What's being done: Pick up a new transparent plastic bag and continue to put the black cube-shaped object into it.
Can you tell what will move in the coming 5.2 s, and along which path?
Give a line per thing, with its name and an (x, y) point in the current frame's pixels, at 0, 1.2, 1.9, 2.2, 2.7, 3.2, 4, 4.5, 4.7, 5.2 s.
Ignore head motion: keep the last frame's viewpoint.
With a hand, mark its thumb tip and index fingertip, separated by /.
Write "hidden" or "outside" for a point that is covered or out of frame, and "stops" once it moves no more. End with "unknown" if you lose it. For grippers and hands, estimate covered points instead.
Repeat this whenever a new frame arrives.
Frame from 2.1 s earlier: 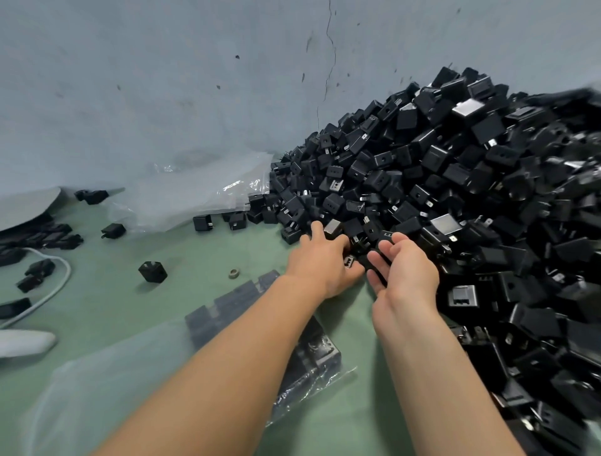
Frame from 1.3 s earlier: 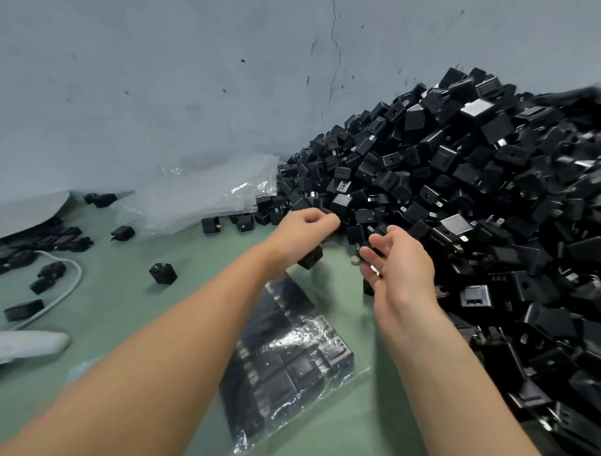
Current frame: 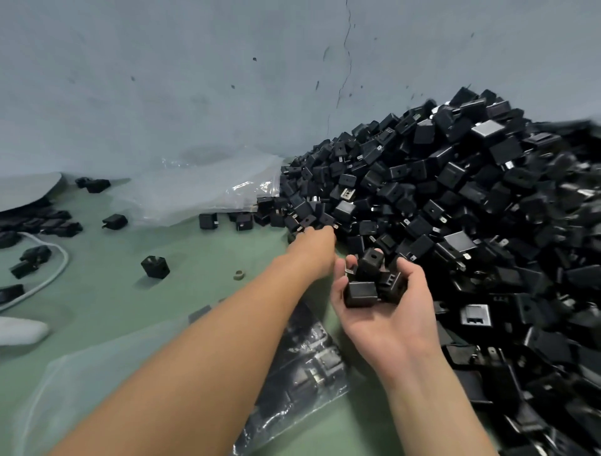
clear zip bag of chargers: (254, 376) (254, 376) (254, 376) (239, 388) (235, 387) (225, 392) (141, 437) (141, 437) (141, 437) (160, 421)
handful of black chargers: (374, 280) (231, 305) (239, 306) (242, 304) (239, 306) (231, 308) (125, 384) (231, 311) (226, 316) (212, 324)
black cube charger: hidden (83, 408) (107, 379) (110, 376) (169, 340) (166, 335) stops
black cube charger: hidden hidden hidden hidden hidden hidden (95, 365) (70, 410) (92, 411) (133, 397)
left hand: (332, 255)/(328, 241) (87, 417)/(102, 388) (98, 385)/(104, 364) (96, 419)/(115, 407) (147, 400)/(161, 368) (141, 392)/(163, 365) (85, 379)/(89, 355) (56, 417)/(51, 421) (59, 426)/(72, 426) (110, 427)/(138, 414)
right hand: (388, 251)/(358, 244) (223, 273)/(216, 278) (236, 275)/(223, 283) (238, 274)/(226, 279) (235, 275)/(220, 279) (228, 275)/(217, 283) (107, 351)/(97, 349) (216, 276)/(218, 272) (212, 277)/(212, 277) (199, 283)/(197, 282)

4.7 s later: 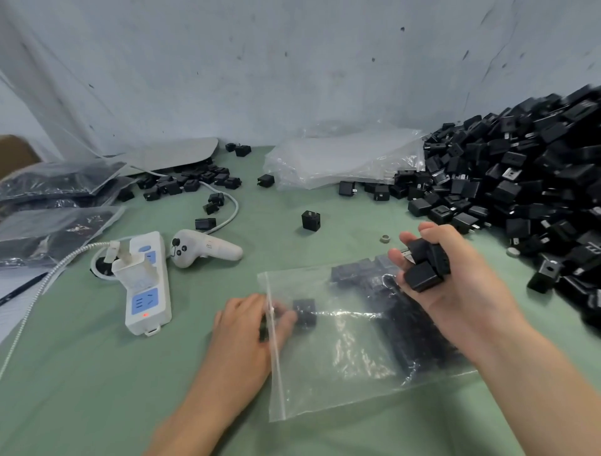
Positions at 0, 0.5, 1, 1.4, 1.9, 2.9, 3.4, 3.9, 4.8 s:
handful of black chargers: (426, 263) (421, 266) (428, 268) (422, 264) (370, 308) (415, 273) (414, 271) (426, 265) (433, 264)
black cube charger: (304, 313) (329, 312) (349, 292) (352, 287) stops
black cube charger: hidden hidden hidden hidden (350, 274) (282, 328) (316, 336) (343, 320) (360, 306)
left hand: (294, 315)/(286, 321) (318, 328)/(331, 326) (347, 314)/(360, 308) (235, 298)/(262, 302) (345, 278)/(352, 261) (290, 345)/(297, 309) (312, 357)/(306, 325) (340, 338)/(335, 329) (353, 324)/(326, 326)
right hand: (415, 228)/(416, 228) (411, 230)/(412, 228) (416, 233)/(417, 231) (413, 229)/(408, 228) (350, 283)/(326, 239) (405, 236)/(395, 229) (404, 232)/(396, 227) (415, 226)/(410, 223) (420, 220)/(414, 224)

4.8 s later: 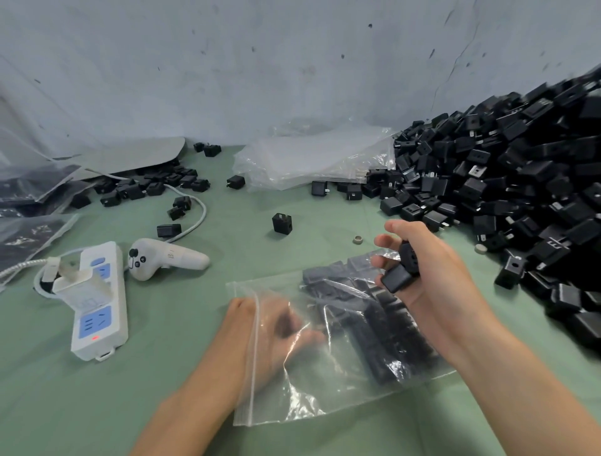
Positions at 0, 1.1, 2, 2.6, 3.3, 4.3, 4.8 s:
black cube charger: hidden (214, 303) (266, 367) (294, 357) (335, 344) (343, 342) (343, 342)
black cube charger: hidden (339, 301) hidden hidden hidden (320, 268) (243, 307)
left hand: (324, 334)/(296, 337) (241, 299)/(240, 289) (267, 384)/(271, 355) (287, 376)/(290, 354) (331, 359)/(290, 362) (229, 285)/(241, 275) (237, 318)/(241, 284)
right hand: (388, 222)/(382, 227) (288, 301)/(282, 252) (345, 273)/(327, 252) (368, 264)/(351, 244) (372, 266)/(356, 244) (310, 288)/(310, 224) (269, 319)/(268, 242)

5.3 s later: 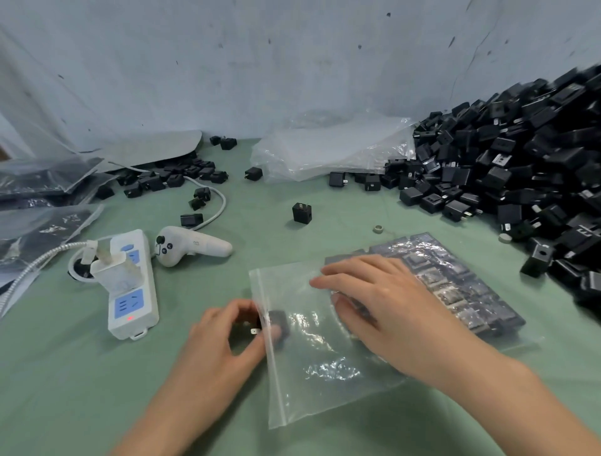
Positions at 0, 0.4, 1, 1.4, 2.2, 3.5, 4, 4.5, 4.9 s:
clear zip bag of chargers: (377, 324) (377, 324) (377, 327) (375, 326) (372, 325) (374, 318) (369, 315) (367, 321) (360, 323)
black cube charger: (273, 326) (320, 356) (351, 365) (352, 368) (361, 357) hidden hidden (392, 352) (386, 350)
left hand: (281, 333)/(273, 317) (311, 384)/(317, 331) (334, 380)/(342, 346) (336, 385)/(339, 352) (347, 381)/(342, 350) unknown
right hand: (334, 296)/(307, 281) (382, 266)/(354, 255) (394, 262)/(368, 251) (363, 326)/(345, 284) (370, 330)/(349, 293) (290, 399)/(268, 304) (227, 419)/(209, 345) (354, 265)/(331, 240) (398, 264)/(381, 256)

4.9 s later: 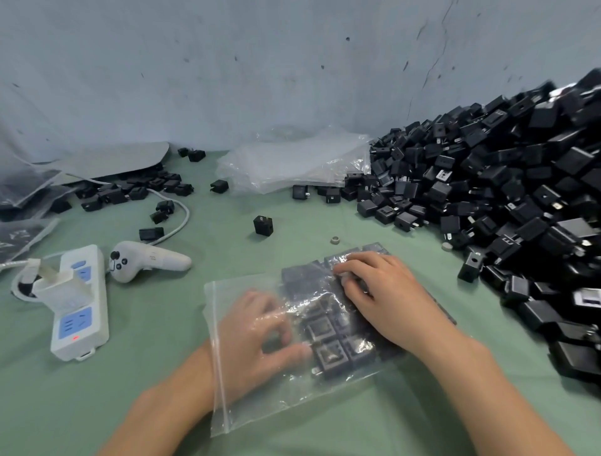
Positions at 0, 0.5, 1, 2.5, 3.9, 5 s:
clear zip bag of chargers: (324, 331) (317, 321) (328, 324) stops
black cube charger: (331, 356) (318, 351) stops
handful of black chargers: hidden hidden hidden (335, 192) (339, 206) (340, 239)
left hand: (311, 353)/(283, 351) (193, 265)/(207, 271) (300, 212)/(273, 194) (342, 204)/(340, 190) (348, 211)/(347, 195) (376, 256)/(365, 216)
right hand: (345, 274)/(332, 266) (347, 264)/(335, 256) (404, 236)/(389, 226) (420, 223)/(399, 216) (412, 220)/(394, 213) (343, 215)/(322, 220)

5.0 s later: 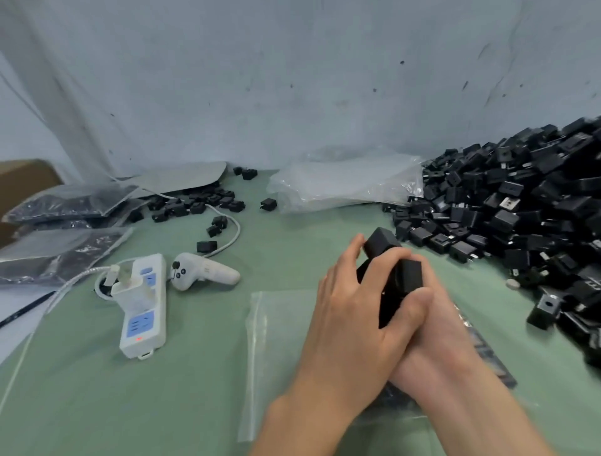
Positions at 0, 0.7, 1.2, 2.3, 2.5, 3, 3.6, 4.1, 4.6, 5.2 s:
handful of black chargers: (391, 273) (407, 284) (398, 290) (395, 290) (396, 289) (390, 288) (389, 294) stops
black cube charger: hidden (190, 314) (251, 341) (271, 341) (271, 340) (272, 326) (281, 312) (295, 308) (308, 300) (308, 302)
left hand: (430, 296)/(419, 251) (206, 305)/(181, 299) (269, 334)/(253, 293) (270, 355)/(265, 334) (277, 360)/(276, 317) (277, 336)/(273, 321) (281, 338)/(291, 324) (302, 341)/(306, 319) (308, 336)/(310, 310) (246, 326)/(268, 331)
right hand: (394, 247)/(372, 252) (404, 249)/(379, 248) (395, 262)/(373, 258) (391, 264)/(368, 258) (392, 263)/(371, 258) (388, 262)/(368, 259) (387, 268)/(367, 263) (388, 267)/(367, 263) (390, 267)/(368, 263) (385, 265)/(364, 264)

